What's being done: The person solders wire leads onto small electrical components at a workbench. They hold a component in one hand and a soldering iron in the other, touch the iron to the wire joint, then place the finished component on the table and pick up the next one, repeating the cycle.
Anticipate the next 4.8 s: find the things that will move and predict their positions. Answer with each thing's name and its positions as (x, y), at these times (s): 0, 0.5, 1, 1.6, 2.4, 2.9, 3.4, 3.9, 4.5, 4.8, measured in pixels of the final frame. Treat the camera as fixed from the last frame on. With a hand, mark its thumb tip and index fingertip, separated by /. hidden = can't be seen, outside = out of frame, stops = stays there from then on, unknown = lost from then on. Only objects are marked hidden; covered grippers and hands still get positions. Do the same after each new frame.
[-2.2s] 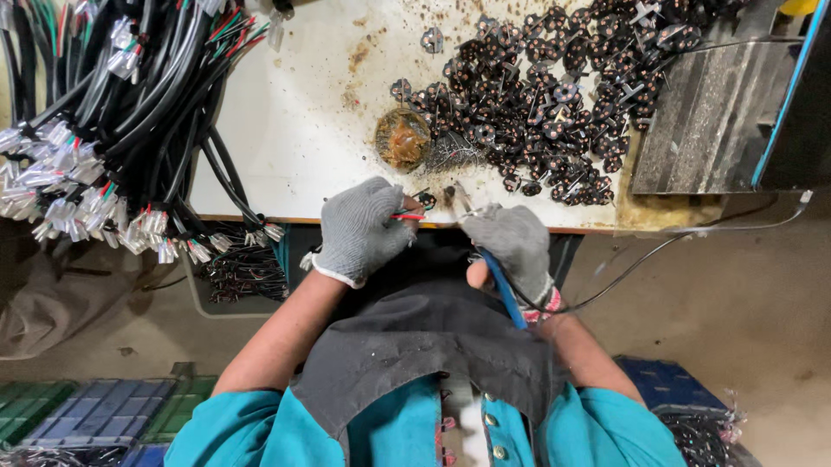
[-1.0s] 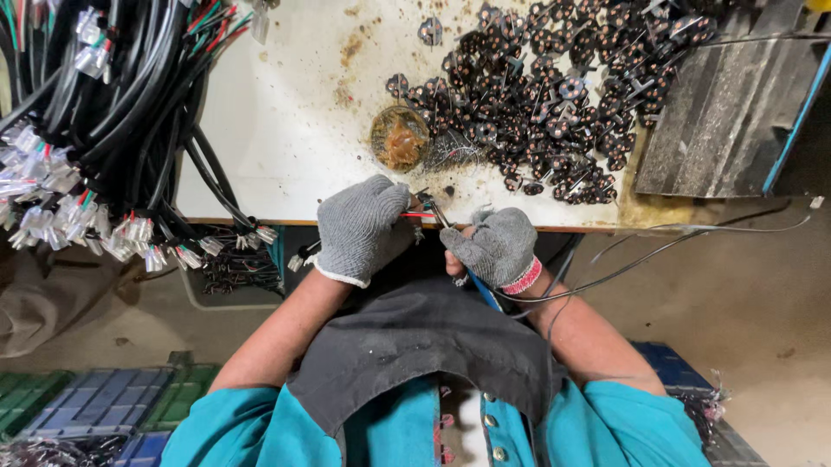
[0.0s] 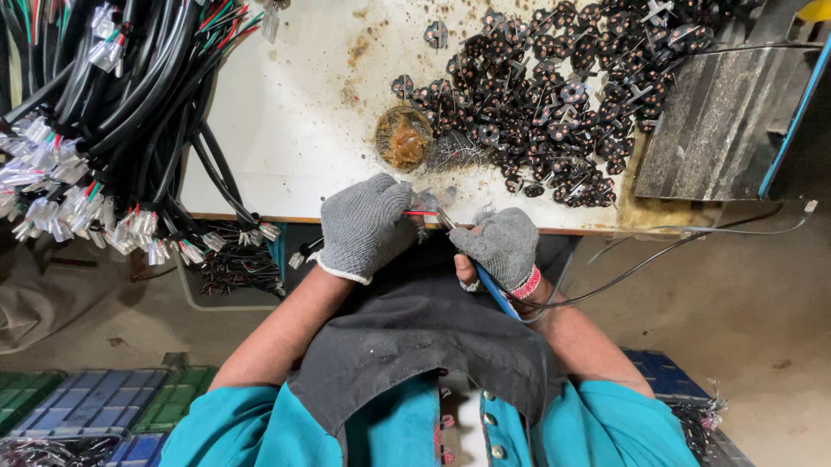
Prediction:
blue-handled soldering iron: (478, 266) (471, 265) (482, 269) (486, 225) (492, 247) (484, 246) (480, 224) (479, 222) (476, 226) (481, 238)
black cable with red and green leads: (365, 224) (368, 225) (368, 226) (366, 226) (375, 246) (366, 256) (326, 194) (331, 191) (333, 198) (354, 248)
small round black component: (426, 200) (426, 200) (426, 200) (426, 200) (429, 198) (403, 202) (355, 132) (359, 131) (356, 136) (408, 213)
left hand: (409, 216)/(404, 207) (415, 213)/(408, 206) (414, 212)/(406, 208) (414, 214)/(405, 207) (422, 239)/(415, 235) (415, 237)/(399, 242) (377, 166)/(360, 166) (381, 163)/(363, 163) (376, 167)/(360, 174) (405, 255)/(393, 250)
right hand: (459, 254)/(448, 235) (446, 249)/(461, 265) (456, 246)/(463, 247) (438, 228)/(447, 206) (443, 235)/(454, 233) (439, 232)/(448, 233) (443, 202)/(448, 198) (443, 201)/(446, 195) (442, 206)/(447, 197) (433, 240)/(465, 236)

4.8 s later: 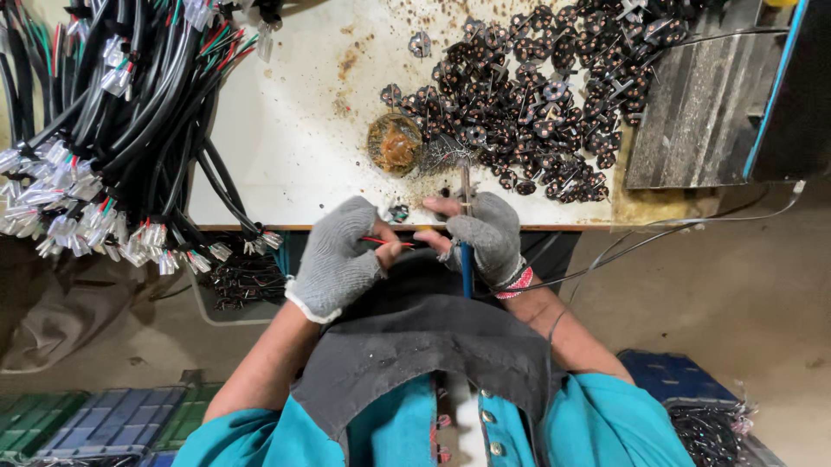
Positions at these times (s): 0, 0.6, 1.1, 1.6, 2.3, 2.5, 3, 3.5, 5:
blue-handled soldering iron: (466, 231) (448, 229) (450, 223) (470, 244) (448, 249) (450, 252) (448, 250) (449, 254) (527, 216)
black cable with red and green leads: (345, 246) (361, 238) (360, 229) (358, 228) (350, 221) (352, 222) (351, 224) stops
small round black component: (399, 213) (413, 211) (411, 199) (408, 198) (399, 192) (399, 194) (398, 195) (397, 199) (400, 202)
left hand: (394, 251)/(382, 247) (407, 228)/(396, 221) (406, 210)/(393, 204) (403, 205)/(392, 202) (394, 205)/(383, 199) (393, 207)/(382, 201) (392, 213)/(383, 204) (394, 217)/(381, 207) (398, 206)/(386, 205)
right hand: (421, 236)/(451, 230) (422, 217)/(420, 200) (418, 212)/(423, 196) (441, 257)/(439, 209) (433, 244)/(422, 231) (430, 236)/(433, 246) (431, 244)/(426, 230) (431, 249)/(428, 239) (501, 191)/(515, 189)

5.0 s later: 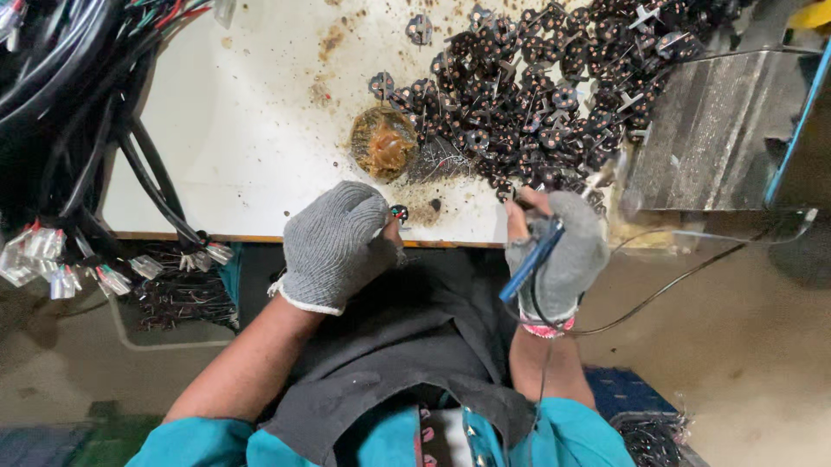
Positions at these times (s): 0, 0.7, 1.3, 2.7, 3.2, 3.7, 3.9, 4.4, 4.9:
blue-handled soldering iron: (552, 236) (466, 248) (453, 231) (459, 258) (483, 259) (485, 260) (472, 203) (455, 252) (498, 268)
black cable with red and green leads: (338, 246) (335, 247) (328, 252) (336, 256) (336, 266) hidden hidden hidden hidden
small round black component: (399, 213) (396, 213) (390, 218) (410, 235) (430, 237) hidden hidden hidden hidden
small round black component: (508, 193) (426, 225) (419, 203) (425, 212) stops
black cable with red and green leads: hidden hidden hidden hidden hidden hidden hidden (82, 188) (262, 263)
left hand: (396, 218)/(382, 217) (391, 218)/(378, 218) (386, 222)/(373, 225) (400, 246)/(384, 232) (365, 273)/(356, 230) outside (520, 354)/(532, 335) (117, 190)/(78, 178) (240, 287)/(248, 268)
right hand: (520, 204)/(538, 204) (437, 224)/(437, 216) (426, 211)/(433, 196) (403, 258)/(410, 223) (424, 250)/(445, 243) (457, 240)/(465, 226) (456, 234)/(450, 226) (415, 229)/(432, 227) (434, 248)/(467, 245)

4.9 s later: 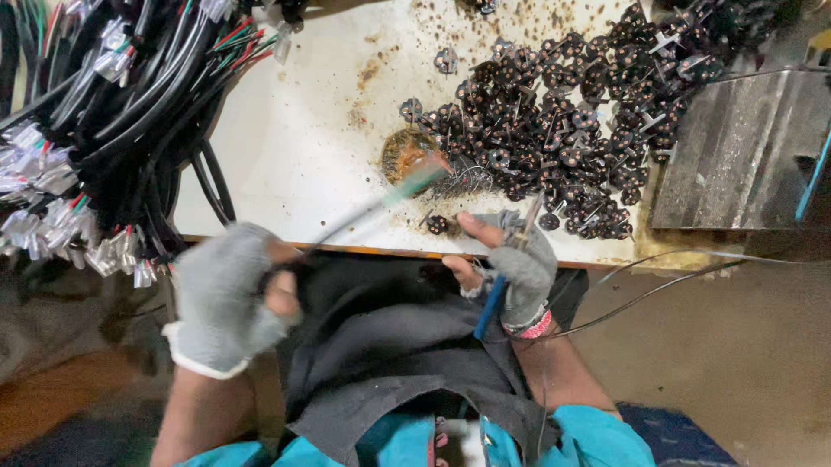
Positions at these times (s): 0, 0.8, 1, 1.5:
blue-handled soldering iron: (506, 270) (506, 287) (528, 284) (514, 270)
black cable with red and green leads: (299, 256) (396, 270) (393, 286) (394, 277)
left hand: (279, 275)/(287, 259) (427, 278)/(424, 257) (439, 285)/(442, 245) (427, 274)/(432, 258)
right hand: (448, 249)/(478, 248) (460, 276)/(485, 291) (465, 285)/(472, 280) (452, 270)/(457, 265)

